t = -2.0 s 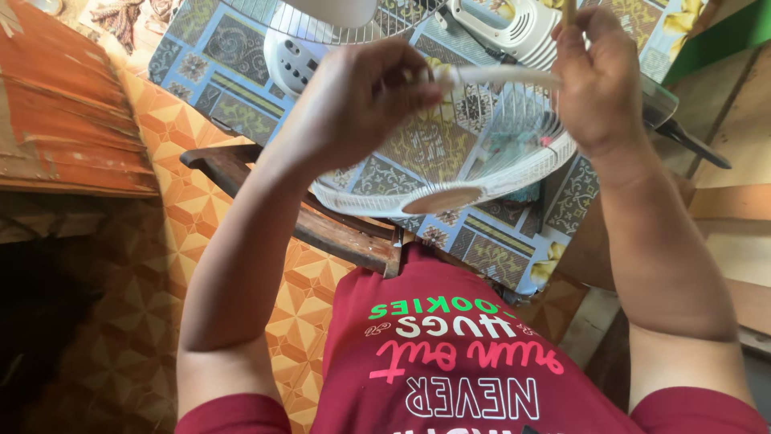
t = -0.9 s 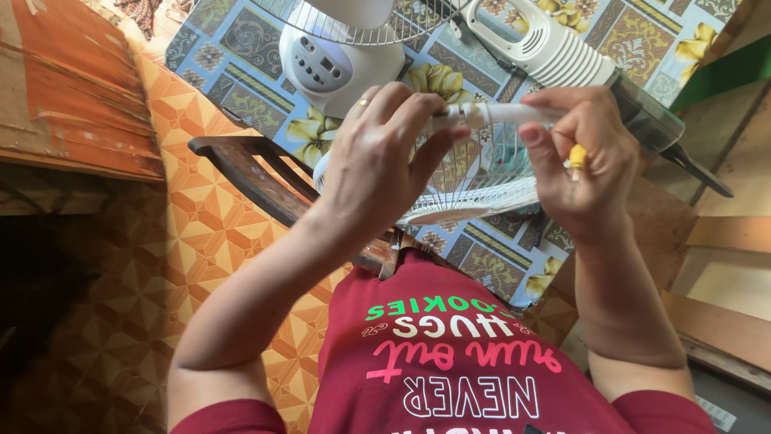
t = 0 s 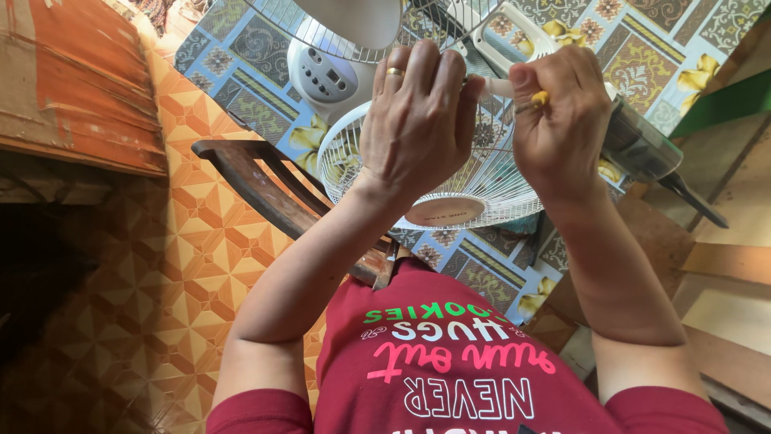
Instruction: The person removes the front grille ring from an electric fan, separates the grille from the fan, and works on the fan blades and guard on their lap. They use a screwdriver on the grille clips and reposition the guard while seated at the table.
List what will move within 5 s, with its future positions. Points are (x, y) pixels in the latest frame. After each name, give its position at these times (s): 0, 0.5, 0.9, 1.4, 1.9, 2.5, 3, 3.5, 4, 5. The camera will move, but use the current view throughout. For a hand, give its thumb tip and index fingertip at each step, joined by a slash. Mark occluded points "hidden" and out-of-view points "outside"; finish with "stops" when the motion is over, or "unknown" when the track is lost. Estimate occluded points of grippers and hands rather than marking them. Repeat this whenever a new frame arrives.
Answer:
white wire front fan grille: (458, 178) (445, 174) (450, 177) (451, 179) (451, 177) (451, 200) (455, 202) (462, 203) (465, 203) (481, 185)
white plastic grille ring: (458, 151) (446, 153) (449, 154) (450, 158) (453, 157) (454, 179) (455, 186) (457, 187) (464, 185) (481, 174)
small yellow-handled screwdriver: (538, 99) (534, 107) (516, 97) (510, 117) (510, 118) (498, 136) (484, 130) (504, 119) (522, 117) (580, 84)
left hand: (479, 80)/(453, 77) (453, 77)/(423, 97) (456, 76)/(429, 85) (449, 81)/(433, 89) (471, 90)/(447, 106) (439, 108)/(424, 124) (435, 114)/(419, 107) (383, 124)/(377, 158) (376, 151)/(371, 154) (373, 128)/(379, 127)
right hand: (520, 67)/(529, 86) (513, 81)/(518, 93) (494, 74)/(505, 85) (510, 81)/(512, 92) (502, 76)/(510, 86) (487, 103)/(491, 107) (462, 116)/(467, 104) (474, 113)/(482, 109) (494, 97)/(499, 100) (554, 71)/(549, 90)

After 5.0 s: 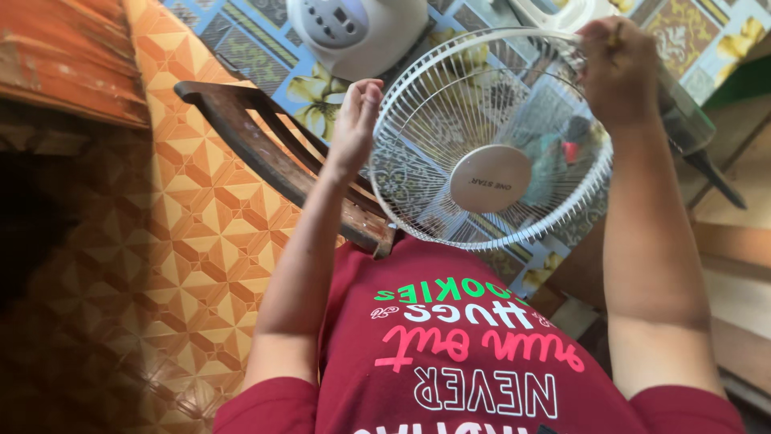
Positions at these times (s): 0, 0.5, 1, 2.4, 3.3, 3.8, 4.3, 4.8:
white wire front fan grille: (492, 151) (458, 147) (437, 165) (473, 143) stops
white plastic grille ring: (494, 139) (480, 158) (632, 281) (493, 180) (449, 162) (461, 178) stops
small yellow-handled screwdriver: (614, 39) (597, 85) hidden (598, 87) (537, 77) (590, 120) (553, 179) (517, 196)
left hand: (378, 81)/(385, 80) (351, 93)/(358, 115) (419, 58)/(387, 98) (364, 132)/(360, 126) (425, 143)/(403, 96) (496, 147)/(514, 97) (471, 171)/(486, 137) (458, 196)/(470, 156)
right hand: (587, 21)/(578, 44) (578, 63)/(566, 83) outside/(740, 260) (572, 77)/(558, 95) (510, 77)/(494, 94) (548, 115)/(554, 94) (557, 185)/(563, 173) (523, 210)/(529, 186)

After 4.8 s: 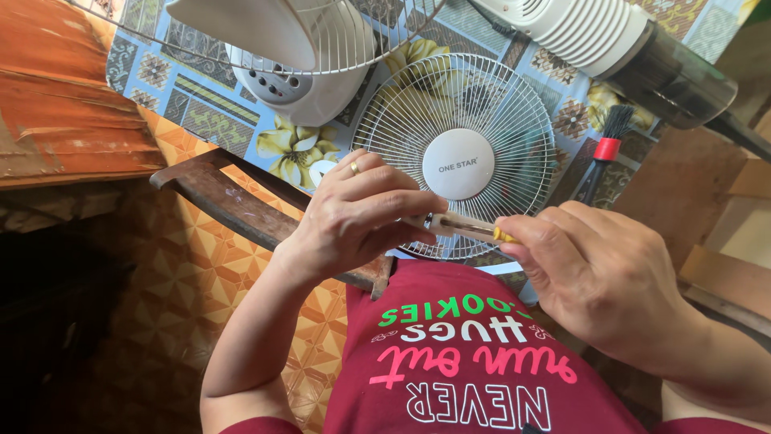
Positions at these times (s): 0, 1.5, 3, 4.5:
white plastic grille ring: (428, 223) (434, 217) (434, 214) (436, 157)
small yellow-handled screwdriver: (499, 234) (511, 219) (514, 204) (580, 127)
left hand: (436, 243)/(437, 202) (447, 229)/(452, 194) (456, 221)/(458, 183) (488, 79)/(455, 52)
right hand: (510, 245)/(508, 224) (505, 230)/(515, 212) (506, 213)/(517, 190) (542, 127)/(557, 125)

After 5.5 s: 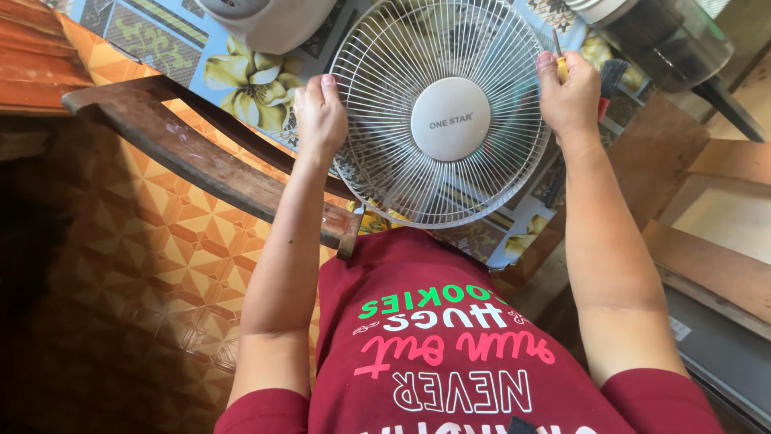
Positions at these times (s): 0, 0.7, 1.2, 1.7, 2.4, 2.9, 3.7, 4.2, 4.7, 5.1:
white wire front fan grille: (446, 116) (433, 138) (401, 214) (395, 208) (413, 237) (425, 236) (426, 228) (429, 235) (427, 235) (427, 243)
white plastic grille ring: (443, 108) (426, 96) (413, 201) (425, 216) (435, 259) (446, 257) (440, 246) (446, 250) (444, 253) (443, 262)
small yellow-handled screwdriver: (561, 65) (665, 76) (638, 150) (589, 125) (505, 117) (477, 108) (459, 95) (460, 106) (469, 116) (471, 123)
left hand: (328, 58)/(329, 61) (198, 117)/(236, 129) (215, 218)/(245, 197) (221, 239)/(250, 216) (265, 274)/(269, 266) (265, 146)/(279, 145) (342, 141)/(350, 156) (342, 150)/(340, 165) (338, 153)/(337, 161) (335, 162)/(337, 169)
right hand: (535, 36)/(541, 59) (644, 91)/(627, 80) (626, 165)/(605, 156) (578, 130)/(560, 149) (484, 137)/(504, 135) (470, 136)/(483, 124) (446, 115)/(454, 112) (454, 124)/(467, 122) (457, 132)/(467, 131) (457, 141)/(462, 138)

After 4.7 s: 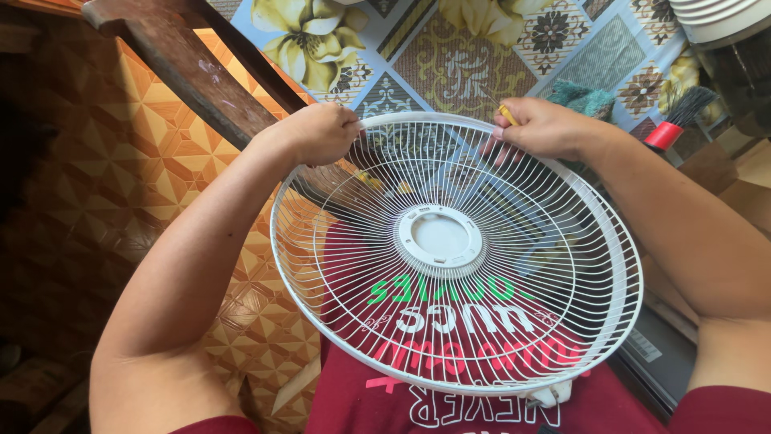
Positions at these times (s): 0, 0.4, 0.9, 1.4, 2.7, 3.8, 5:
white wire front fan grille: (448, 245) (445, 253) (445, 259) (446, 264) (469, 239) (431, 190) (417, 132)
white plastic grille ring: (451, 254) (448, 263) (448, 271) (450, 276) (478, 247) (429, 188) (418, 117)
small yellow-handled screwdriver: (506, 115) (506, 122) (504, 132) (515, 148) (526, 141) (682, 160) (640, 160)
left hand: (359, 129)/(355, 135) (354, 138)/(354, 145) (359, 141)/(357, 145) (348, 147)/(354, 149) (332, 284)/(314, 215) (224, 175)/(235, 153) (195, 134)/(213, 120)
right hand: (490, 129)/(500, 131) (487, 139)/(492, 136) (485, 147)/(493, 149) (502, 166)/(514, 166) (506, 156)/(519, 154) (675, 214)/(671, 169) (618, 115)/(637, 134)

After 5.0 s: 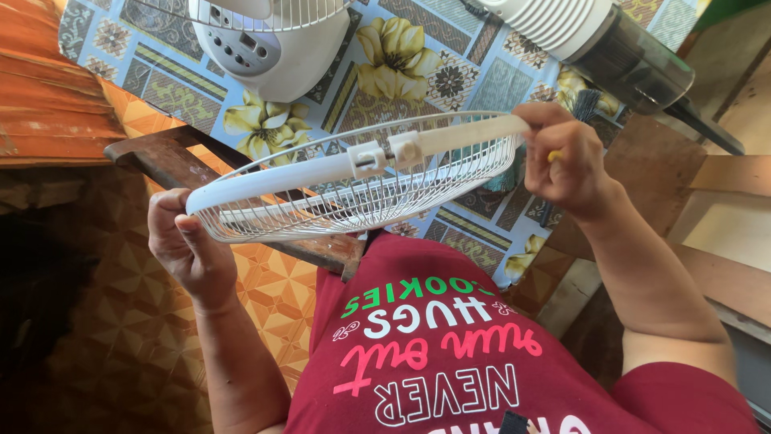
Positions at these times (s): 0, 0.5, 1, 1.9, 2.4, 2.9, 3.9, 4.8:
white wire front fan grille: (361, 181) (361, 182) (347, 168) (334, 153) (342, 156) (338, 148) (340, 170) (353, 185)
white plastic grille ring: (359, 169) (357, 171) (341, 167) (328, 144) (333, 144) (328, 128) (332, 143) (348, 154)
small yellow-handled screwdriver: (555, 157) (564, 150) (515, 148) (505, 135) (542, 78) (451, 98) (440, 116) (416, 168)
left hand: (183, 223)/(202, 212) (184, 230)/(204, 219) (166, 228)/(191, 219) (164, 207)/(186, 196) (176, 204)/(197, 193) (190, 185)/(211, 180) (328, 123)/(315, 87) (356, 134)/(340, 84)
right hand: (524, 127)/(542, 137) (523, 136)/(543, 141) (483, 144)/(492, 140) (483, 87)/(504, 111) (487, 89)/(512, 91) (451, 63)/(459, 59) (431, 81)/(446, 70) (408, 120)/(429, 120)

